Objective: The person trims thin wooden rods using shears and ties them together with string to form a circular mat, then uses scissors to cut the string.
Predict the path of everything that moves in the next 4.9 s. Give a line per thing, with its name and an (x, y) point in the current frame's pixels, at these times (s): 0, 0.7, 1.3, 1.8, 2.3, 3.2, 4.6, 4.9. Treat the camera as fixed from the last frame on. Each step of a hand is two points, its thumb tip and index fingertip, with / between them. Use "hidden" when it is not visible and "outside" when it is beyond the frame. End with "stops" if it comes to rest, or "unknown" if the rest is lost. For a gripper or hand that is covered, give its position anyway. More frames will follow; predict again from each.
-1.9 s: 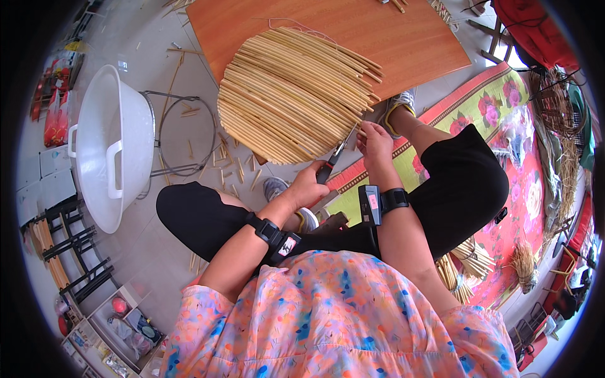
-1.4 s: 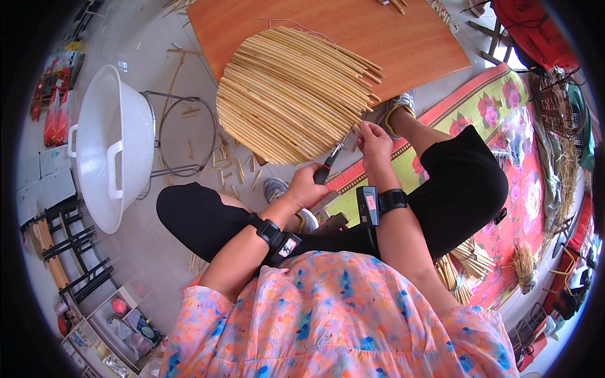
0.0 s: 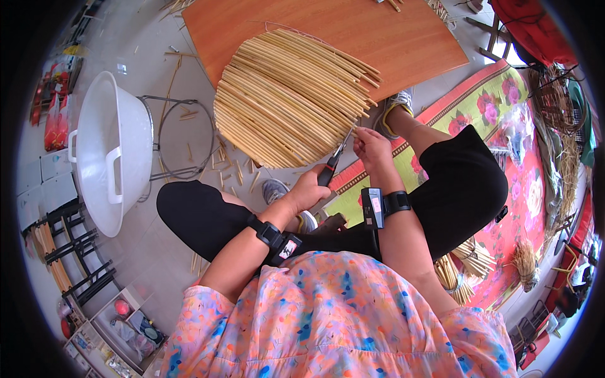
black and red pruning shears: (332, 163) (327, 158) (321, 177) (327, 172) (331, 168) (334, 171) (335, 162) (333, 165)
left hand: (329, 191)/(333, 174) (325, 190)/(327, 178) (320, 208)/(326, 192) (324, 202)/(330, 183) (327, 199)/(332, 184) (331, 203)/(333, 190) (335, 191)/(334, 175) (331, 196)/(331, 184)
right hand: (359, 127)/(357, 128) (357, 130)/(355, 132) (355, 106)/(356, 113) (359, 123)/(358, 128) stops

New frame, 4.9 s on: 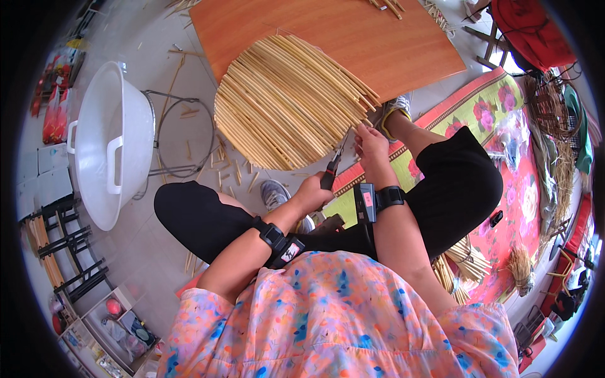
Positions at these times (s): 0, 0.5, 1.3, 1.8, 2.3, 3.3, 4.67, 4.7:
left hand: (330, 197)/(331, 185) (334, 193)/(337, 171) (336, 190)/(337, 169) (333, 188)/(335, 169) (333, 190)/(334, 172) (333, 188)/(332, 168) (333, 196)/(333, 175) (333, 197)/(334, 177)

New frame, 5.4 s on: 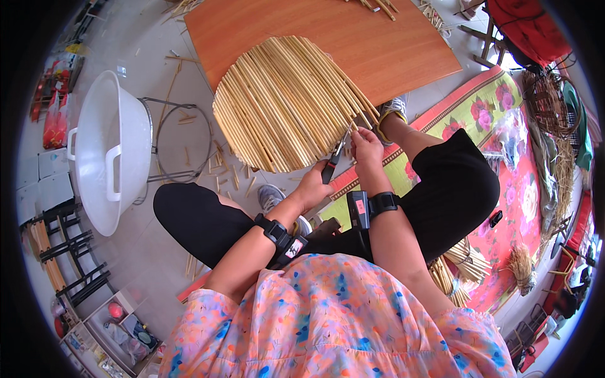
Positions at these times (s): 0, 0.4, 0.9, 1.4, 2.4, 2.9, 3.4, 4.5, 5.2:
round mat of wooden rods: (286, 104) (285, 104) (285, 104) (285, 103) (286, 104) (285, 104) (288, 103) (286, 91) (276, 102)
black and red pruning shears: (334, 159) (334, 160) (333, 159) (334, 160) (336, 159) (335, 159) (336, 173) (277, 80) (272, 110)
left hand: (331, 187)/(332, 169) (334, 188)/(334, 168) (332, 190)/(335, 171) (334, 188)/(334, 173) (334, 186)/(334, 170) (336, 185)/(335, 173) (331, 201)/(335, 185) (271, 109)/(265, 97) (259, 145)/(268, 118)
right hand: (353, 129)/(354, 128) (355, 125)/(355, 124) (356, 125)/(354, 127) (355, 129)/(355, 128) (357, 129)/(357, 129) (356, 131)/(357, 131) (362, 144)/(368, 143) (371, 121)/(367, 123) (348, 126)/(348, 132)

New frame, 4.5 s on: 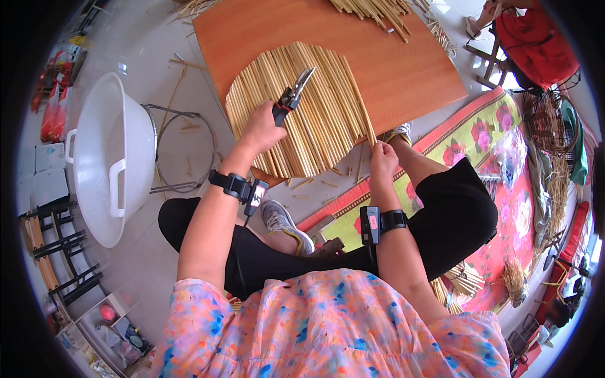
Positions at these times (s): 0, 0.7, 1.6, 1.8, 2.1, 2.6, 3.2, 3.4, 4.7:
round mat of wooden rods: (297, 110) (286, 121) stops
black and red pruning shears: (289, 98) (284, 131) (325, 188) (328, 187) (328, 187) (327, 186) (328, 186) (328, 186) (319, 203)
left hand: (281, 128)/(275, 115) (270, 166)/(279, 139) (321, 218)/(321, 191) (323, 218)/(327, 192) (321, 219)/(328, 195) (321, 215)/(330, 191) (323, 214)/(330, 194) (323, 214)/(329, 196) (308, 232)/(319, 210)
right hand: (377, 143)/(373, 144) (355, 148)/(355, 153) (351, 150)/(354, 151) (351, 151)/(354, 152) (349, 152)/(354, 149) (353, 155)/(356, 154) (353, 153)/(353, 153) (352, 154)/(353, 154) (357, 150)/(354, 154)

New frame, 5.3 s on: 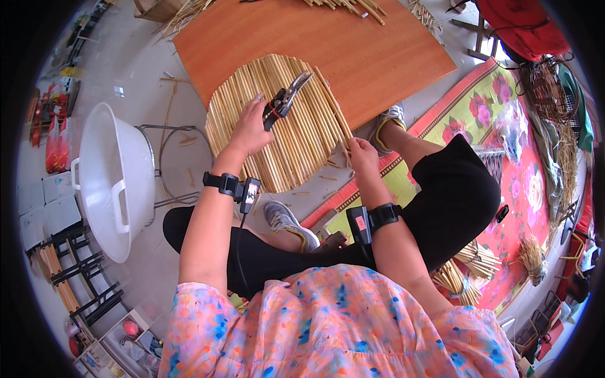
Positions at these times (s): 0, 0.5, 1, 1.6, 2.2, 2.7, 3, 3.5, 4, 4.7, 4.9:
black and red pruning shears: (283, 101) (276, 104) (306, 206) (312, 184) (313, 187) (316, 181) (316, 181) (317, 177) stops
left hand: (267, 130)/(267, 102) (255, 138)/(258, 103) (298, 238)/(300, 209) (309, 218)/(310, 187) (308, 221)/(311, 191) (312, 215)/(318, 185) (312, 213)/(318, 187) (314, 209)/(322, 188) (317, 207)/(321, 189) stops
right hand: (350, 137)/(348, 139) (335, 150)/(331, 154) (337, 144)/(333, 149) (337, 146)/(333, 150) (337, 145)/(333, 151) (339, 143)/(335, 149) (339, 146)/(334, 153) (338, 150)/(335, 156) (339, 149)/(334, 155) stops

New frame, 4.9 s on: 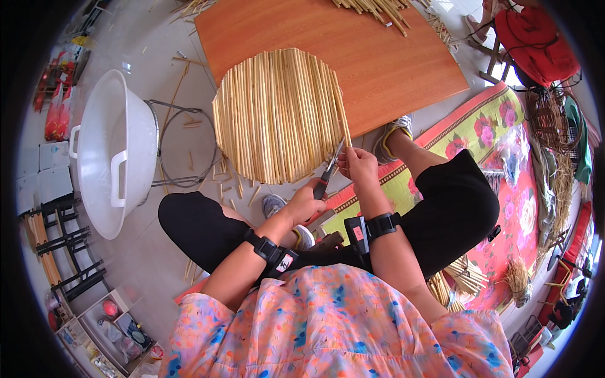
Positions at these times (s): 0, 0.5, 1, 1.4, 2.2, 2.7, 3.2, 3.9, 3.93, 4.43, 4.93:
black and red pruning shears: (325, 176) (328, 170) (329, 164) (329, 163) (328, 162) (326, 164) (331, 166) (333, 163) (332, 162) (331, 157) (333, 157)
left hand: (322, 206)/(327, 187) (323, 201)/(330, 183) (325, 197)/(334, 179) (326, 195)/(333, 180) (325, 195)/(331, 181) (321, 195)/(329, 182) (324, 200)/(331, 188) (326, 195)/(332, 183) (326, 194)/(332, 182) (328, 189)/(335, 174) (328, 189)/(333, 174)
right hand: (348, 147)/(341, 151) (347, 148)/(341, 152) (348, 148)/(341, 153) (347, 149)/(342, 154) (350, 147)/(344, 152) (350, 146)/(344, 153) (358, 145)/(354, 151) stops

